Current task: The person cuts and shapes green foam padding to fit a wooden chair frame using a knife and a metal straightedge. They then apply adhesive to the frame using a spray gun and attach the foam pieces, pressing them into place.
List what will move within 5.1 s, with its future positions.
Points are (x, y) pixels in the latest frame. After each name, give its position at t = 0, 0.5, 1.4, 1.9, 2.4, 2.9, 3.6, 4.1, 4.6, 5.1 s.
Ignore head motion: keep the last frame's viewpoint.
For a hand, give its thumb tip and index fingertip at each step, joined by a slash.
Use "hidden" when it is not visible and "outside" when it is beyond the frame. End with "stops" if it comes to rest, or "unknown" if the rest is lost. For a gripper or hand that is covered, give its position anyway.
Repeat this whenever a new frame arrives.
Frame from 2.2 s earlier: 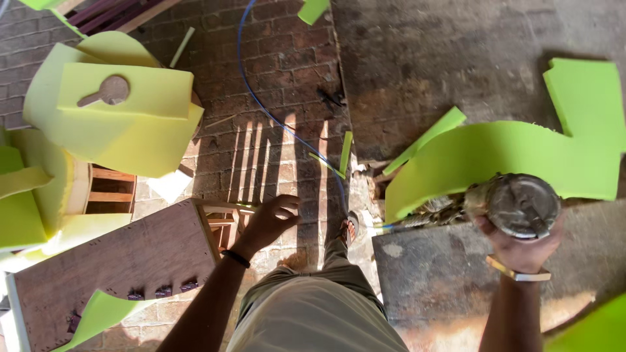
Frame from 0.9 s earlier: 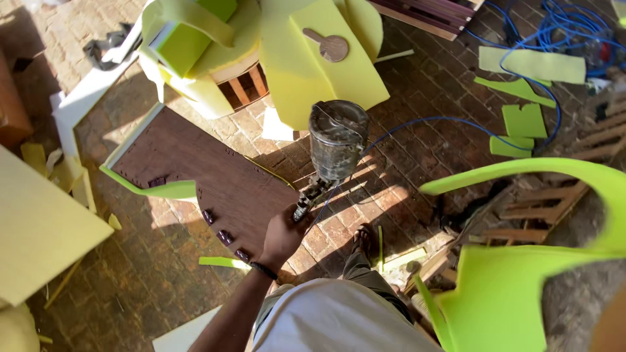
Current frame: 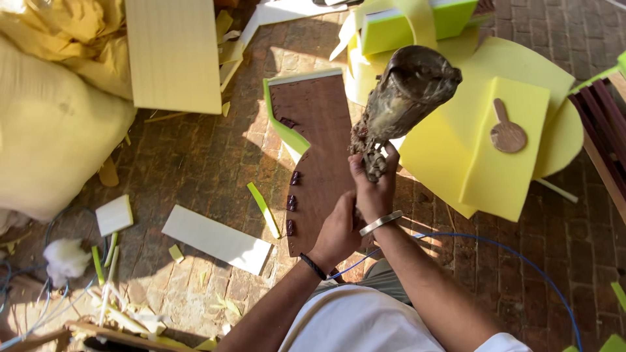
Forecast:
glue-crusted metal spray gun: (389, 115) (358, 101) (328, 77) (315, 49) (329, 31) (366, 28) (408, 46) (414, 80) (418, 142) (409, 218)
thin blue air hose: (377, 251) (399, 230) (381, 211) (367, 197) (367, 190) (383, 190) (414, 202) (437, 224) (454, 272) (492, 320)
left hand: (361, 223)/(358, 207) (362, 248)/(357, 251) (348, 234)/(342, 234) (339, 233)/(336, 239) (332, 228)/(329, 236) (345, 222)/(343, 227) (372, 223)/(365, 224) (391, 239)/(380, 235) (392, 279)/(380, 266) (394, 327)/(384, 307)
right hand: (356, 161)/(380, 141) (360, 137)/(358, 138) (333, 118)/(334, 118) (317, 94)/(319, 94) (327, 77)/(329, 76) (361, 74)/(364, 71) (401, 89)/(403, 87) (414, 117)/(414, 115) (421, 180)/(420, 176) (423, 255)/(424, 253)

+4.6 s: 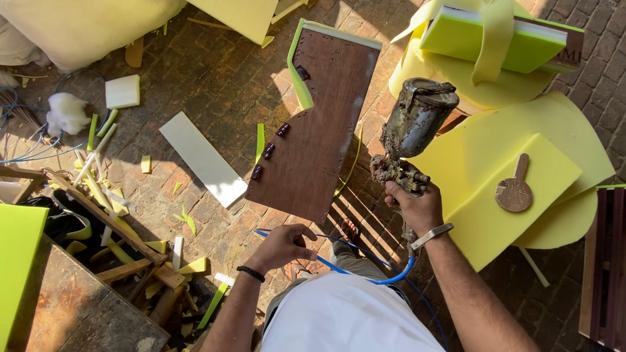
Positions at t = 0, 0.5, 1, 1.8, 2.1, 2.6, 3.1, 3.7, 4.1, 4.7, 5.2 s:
glue-crusted metal spray gun: (406, 145) (359, 210) (303, 189) (315, 141) (346, 123) (392, 109) (405, 87) (426, 60) (413, 55) (427, 30) (457, 80)
thin blue air hose: (381, 282) (375, 345) (330, 327) (322, 292) (332, 279) (342, 266) (356, 250) (358, 228) (361, 230) (362, 212) (375, 240)
left hand: (316, 257)/(314, 242) (297, 297)/(299, 278) (266, 305)/(269, 284) (271, 283)/(272, 266) (278, 273)/(277, 259) (290, 261)/(287, 247) (301, 247)/(298, 233) (302, 236)/(298, 226) (305, 233)/(298, 224) (307, 223)/(301, 217) (317, 234)/(313, 221)
right hand: (389, 182)/(391, 178) (354, 249)/(356, 248) (302, 235)/(304, 233) (309, 192)/(311, 184) (331, 175)/(335, 171) (365, 157)/(371, 145) (376, 139)/(380, 134) (388, 115)/(392, 110) (384, 112)/(386, 110) (393, 86)/(400, 77) (416, 131)/(423, 125)

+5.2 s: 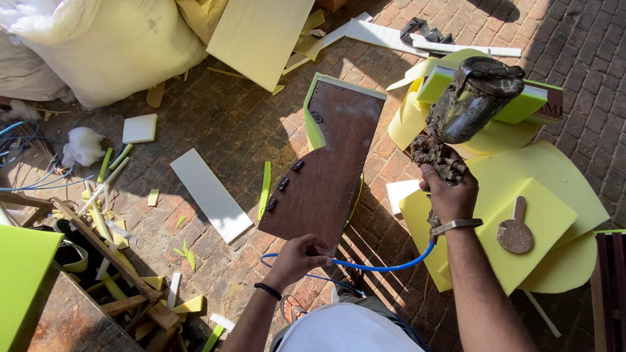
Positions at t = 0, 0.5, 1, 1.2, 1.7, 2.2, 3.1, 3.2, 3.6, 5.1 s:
glue-crusted metal spray gun: (457, 125) (404, 185) (378, 200) (366, 217) (401, 193) (446, 136) (473, 148) (472, 153) (477, 161) (509, 183)
thin blue air hose: (388, 269) (375, 325) (351, 348) outside (361, 341) (376, 289) (390, 287) (390, 291) (386, 294) (436, 321)
left hand: (331, 263)/(326, 251) (320, 292)/(316, 275) (302, 311)/(302, 292) (309, 316)/(308, 297) (311, 304)/(308, 287) (320, 277)/(315, 266) (329, 270)/(324, 258) (329, 272)/(323, 260) (327, 279)/(321, 266) (361, 262)/(358, 255)
right hand: (424, 167)/(429, 162) (388, 224)/(390, 221) (366, 242)/(369, 238) (368, 254)/(372, 248) (385, 231)/(389, 225) (417, 177)/(425, 162) (435, 185)/(439, 177) (434, 189)/(438, 182) (435, 194)/(441, 189) (469, 220)/(470, 211)

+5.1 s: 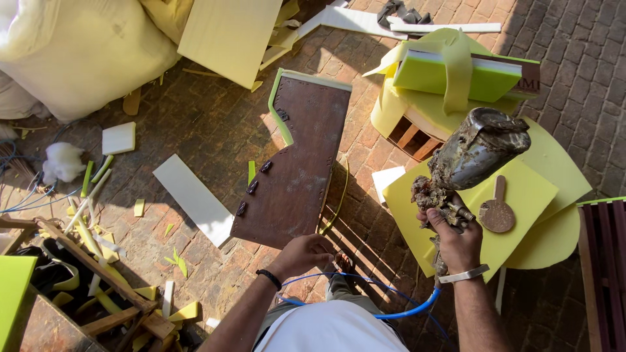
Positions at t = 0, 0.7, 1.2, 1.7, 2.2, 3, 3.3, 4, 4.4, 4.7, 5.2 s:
glue-crusted metal spray gun: (462, 171) outside outside outside outside outside outside hidden hidden hidden hidden
long rectangular green foam sheet: (13, 293) (13, 293) (13, 293) (13, 293) (13, 293) (13, 293) outside outside outside outside (160, 342)
thin blue air hose: (401, 315) outside outside outside outside (422, 306) stops
left hand: (331, 259)/(329, 252) (322, 255)/(324, 254) outside outside outside outside outside (103, 278)/(118, 285) (130, 208)/(135, 215) (138, 188)/(130, 191) (216, 165)/(219, 165)
right hand: (429, 210)/(431, 201) outside outside outside outside outside outside outside/(56, 341) outside outside outside

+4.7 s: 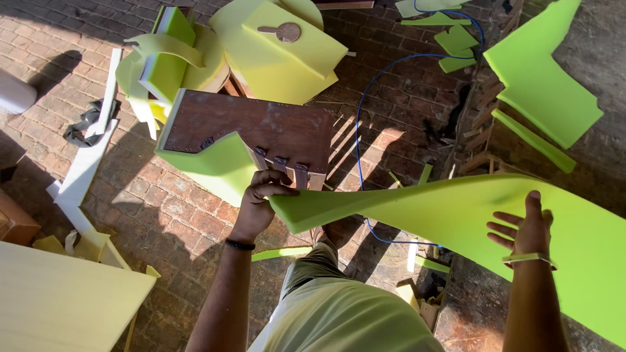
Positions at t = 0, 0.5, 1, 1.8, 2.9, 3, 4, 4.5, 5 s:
long rectangular green foam sheet: (489, 220) (417, 176) (349, 148) (303, 141) (280, 135) (282, 134) (270, 127) (265, 98) (267, 98)
left hand: (291, 198)/(294, 192) (264, 137)/(264, 130) (207, 133)/(205, 134) (163, 153)/(161, 154) (157, 138)/(154, 137) (156, 143)/(150, 140) (159, 137)/(152, 127) (180, 99)/(169, 93) (177, 89)/(175, 91)
right hand: (536, 192)/(546, 206) (434, 161)/(459, 138) (380, 116)/(389, 123) (326, 108)/(340, 117) (330, 113)/(348, 118) (329, 112)/(346, 116) (323, 107)/(330, 109) (306, 92)/(313, 89) (307, 99)/(313, 97)

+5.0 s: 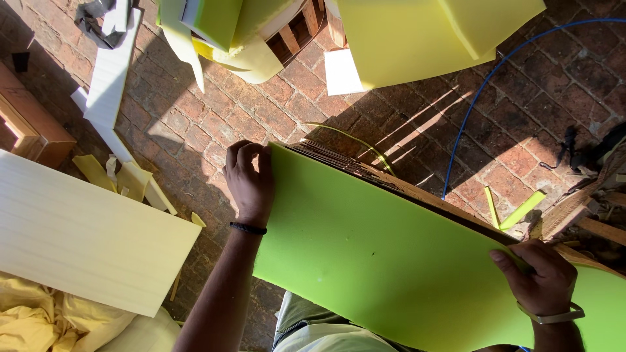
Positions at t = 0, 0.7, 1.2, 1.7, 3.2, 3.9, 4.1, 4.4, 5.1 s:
long rectangular green foam sheet: (440, 274) (452, 278) (455, 274) (465, 280) (525, 317) (472, 317) (449, 316) (411, 314) (359, 304)
left hand: (265, 148)/(262, 152) (324, 167)/(321, 160) (325, 151)/(322, 151) (385, 187)/(377, 177) (487, 274)/(486, 232) (299, 227)/(288, 186) (294, 226)/(281, 188) (239, 249)/(219, 229) (233, 258)/(220, 258)
right hand: (494, 250)/(506, 249) (495, 250)/(511, 255) (490, 235)/(503, 239) (478, 232)/(491, 237) (488, 254)/(521, 230) (458, 248)/(498, 228) (363, 245)/(397, 217) (315, 243)/(347, 211) (248, 209)/(270, 167)

